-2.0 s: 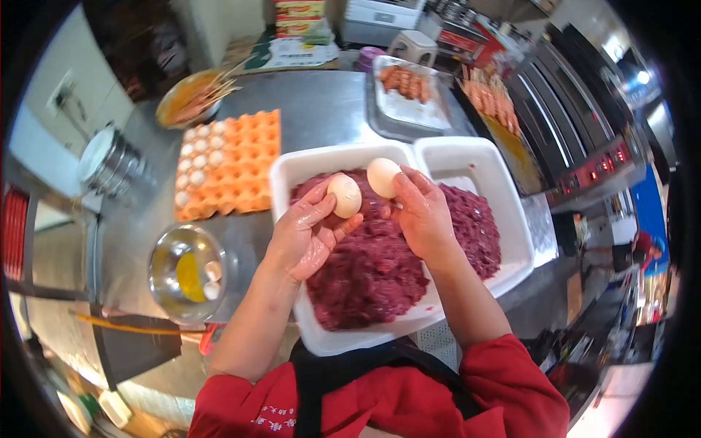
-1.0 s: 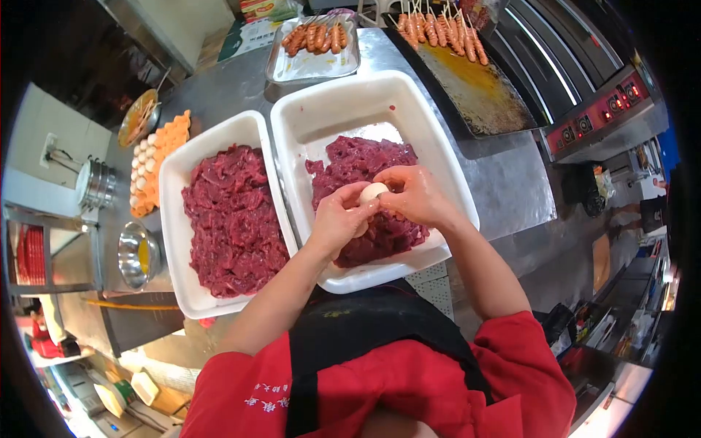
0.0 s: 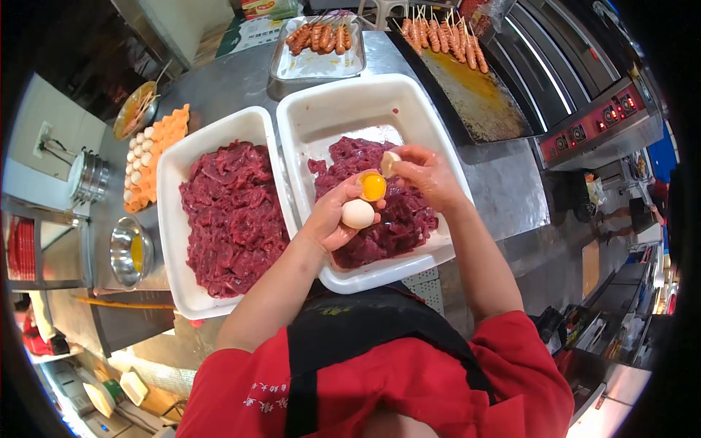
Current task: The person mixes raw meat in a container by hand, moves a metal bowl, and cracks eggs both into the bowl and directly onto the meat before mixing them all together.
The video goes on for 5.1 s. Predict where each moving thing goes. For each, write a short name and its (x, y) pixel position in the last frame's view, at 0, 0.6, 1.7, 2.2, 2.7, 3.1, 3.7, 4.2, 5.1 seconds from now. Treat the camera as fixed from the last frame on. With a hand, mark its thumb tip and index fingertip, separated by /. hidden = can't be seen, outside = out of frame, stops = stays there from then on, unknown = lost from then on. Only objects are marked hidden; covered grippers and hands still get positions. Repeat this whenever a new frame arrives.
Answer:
white egg: (357, 214) (364, 190) (316, 216) (226, 226) (115, 277) (130, 273) (122, 274) (119, 260) (296, 161)
white egg: (373, 186) (377, 180) (322, 184) (229, 194) (115, 258) (135, 252) stops
white egg: (136, 177) (136, 177) (136, 177) (136, 177) (136, 177) (136, 177) (136, 178) (140, 174) (292, 192)
left hand: (362, 186)/(375, 173) (373, 186)/(381, 164) (316, 191)/(317, 171) (217, 200)/(225, 183) (103, 266)/(105, 255) (121, 257)/(120, 251) (122, 276)/(120, 264) (115, 260)/(119, 252) (278, 155)/(303, 154)
right hand: (395, 164)/(391, 157) (394, 163)/(379, 170) (399, 137)/(397, 144) (390, 179)/(388, 187) (418, 175)/(416, 178) (136, 203)/(138, 208) (129, 190)/(130, 180) (134, 183)/(131, 172) (290, 210)/(288, 179)

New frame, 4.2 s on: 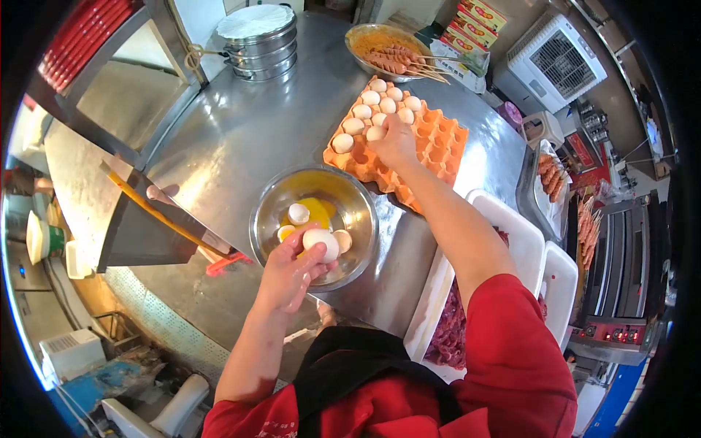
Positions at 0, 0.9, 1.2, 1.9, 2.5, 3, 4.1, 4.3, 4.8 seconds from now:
white egg: (320, 244) (561, 318) (548, 350) (534, 356) (535, 349) (544, 352) (549, 335) (548, 335) (536, 334)
white egg: (376, 135) (555, 336) (554, 334) (541, 336) (538, 330) (540, 325) (552, 312) (550, 313) (536, 313)
left hand: (322, 244)/(319, 226) (561, 311)/(563, 315) (562, 328)/(563, 334) (547, 346)/(548, 333) (546, 341)/(549, 328) (559, 340)/(558, 331) (563, 318)/(564, 321) (563, 316)/(562, 319) (550, 316)/(549, 316)
right hand: (374, 143)/(384, 129) (557, 349)/(573, 341) (568, 347)/(575, 335) (555, 349)/(555, 337) (561, 338)/(561, 327) (556, 316)/(552, 315) (570, 324)/(563, 317) (542, 327)/(543, 319) (534, 333)/(532, 334)

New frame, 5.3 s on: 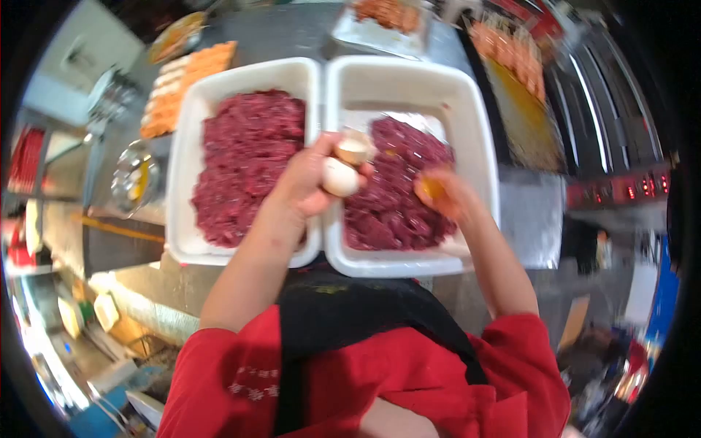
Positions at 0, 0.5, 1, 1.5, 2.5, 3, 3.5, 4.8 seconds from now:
white egg: (340, 177) (135, 197) (125, 198) (115, 192) (121, 185) (188, 107) (394, 184) hidden
white egg: (354, 148) (135, 172) (136, 184) stops
white egg: (147, 119) (147, 119) (147, 119) (147, 119) (138, 120) (181, 101) (437, 158) (431, 191)
left hand: (341, 135)/(363, 140) (113, 177)/(128, 167) (114, 180)/(122, 178) (111, 191)/(117, 181) (115, 186)/(121, 178) (176, 103)/(202, 89) (407, 157)/(411, 162) (426, 197)/(431, 183)
right hand: (426, 173)/(423, 176) (335, 104)/(333, 111) (120, 179)/(123, 176) (135, 185)/(136, 183) (136, 128)/(141, 115) (175, 111)/(190, 82) (452, 162)/(439, 150) (438, 195)/(432, 185)

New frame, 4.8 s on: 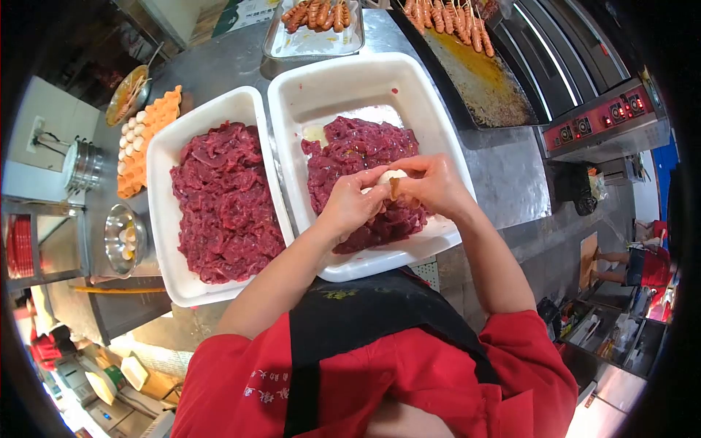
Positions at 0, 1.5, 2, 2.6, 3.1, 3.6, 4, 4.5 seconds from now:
white egg: hidden (345, 187) (364, 170) (313, 182) (269, 193) (180, 220) (140, 234) (111, 245)
white egg: (392, 181) (342, 159) (385, 157) (335, 155) (276, 173) (205, 202) (105, 240) hidden
left hand: (388, 188)/(392, 172) (331, 161)/(344, 147) (378, 169)/(379, 142) (342, 163)/(335, 143) (285, 185)/(267, 162) (208, 209)/(204, 196) (109, 242)/(108, 237) (104, 233)/(108, 228)
right hand: (398, 184)/(391, 175) (263, 87)/(274, 98) (394, 147)/(378, 150) (395, 104)/(392, 111) (372, 126)/(370, 129) (352, 124)/(350, 127) (99, 201)/(104, 207) (117, 240)/(122, 236)

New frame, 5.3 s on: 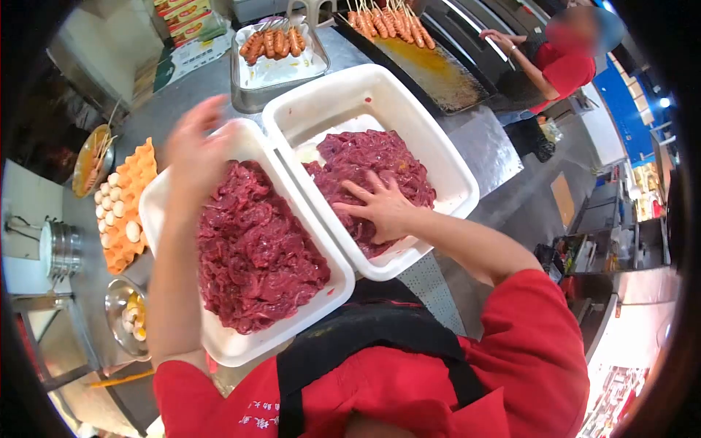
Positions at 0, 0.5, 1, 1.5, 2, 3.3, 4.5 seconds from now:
smaller pile of sliced raw meat: (370, 186) (367, 180) (380, 171) (377, 176) (364, 175) (361, 171) (361, 167)
left hand: (230, 122)/(221, 97) (370, 185)/(333, 197) (402, 192)/(378, 182) (389, 168)/(381, 167) (340, 169)/(331, 158) (339, 175)/(343, 156) (339, 174)/(340, 159)
right hand: (381, 239)/(338, 207) (387, 179)/(385, 144) (389, 137)/(379, 121) (398, 163)/(382, 144) (414, 192)/(396, 196) (329, 163)/(310, 143) (390, 176)/(380, 173)

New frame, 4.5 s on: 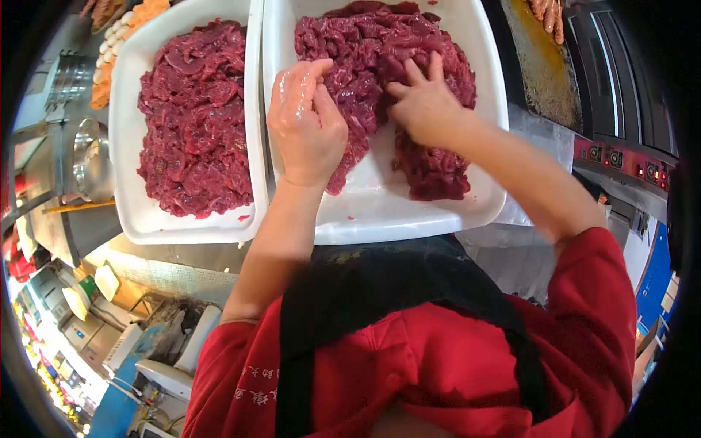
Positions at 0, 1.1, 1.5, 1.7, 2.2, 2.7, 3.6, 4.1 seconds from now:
smaller pile of sliced raw meat: (386, 93) (385, 93) (382, 100) (387, 110) (391, 96) (385, 98) (385, 91) (385, 102)
left hand: (317, 85)/(327, 64) (334, 86)/(344, 64) (324, 79)/(332, 61) (326, 79)/(335, 60) (326, 82)/(337, 62) (332, 86)/(344, 64) (338, 88)/(350, 67) (351, 105)/(331, 68)
right hand: (408, 126)/(400, 114) (423, 50)/(410, 22) (398, 24)/(405, 21) (291, 53)/(294, 41) (332, 66)/(329, 34) (309, 88)/(305, 55) (346, 54)/(350, 22) (417, 87)/(421, 42)

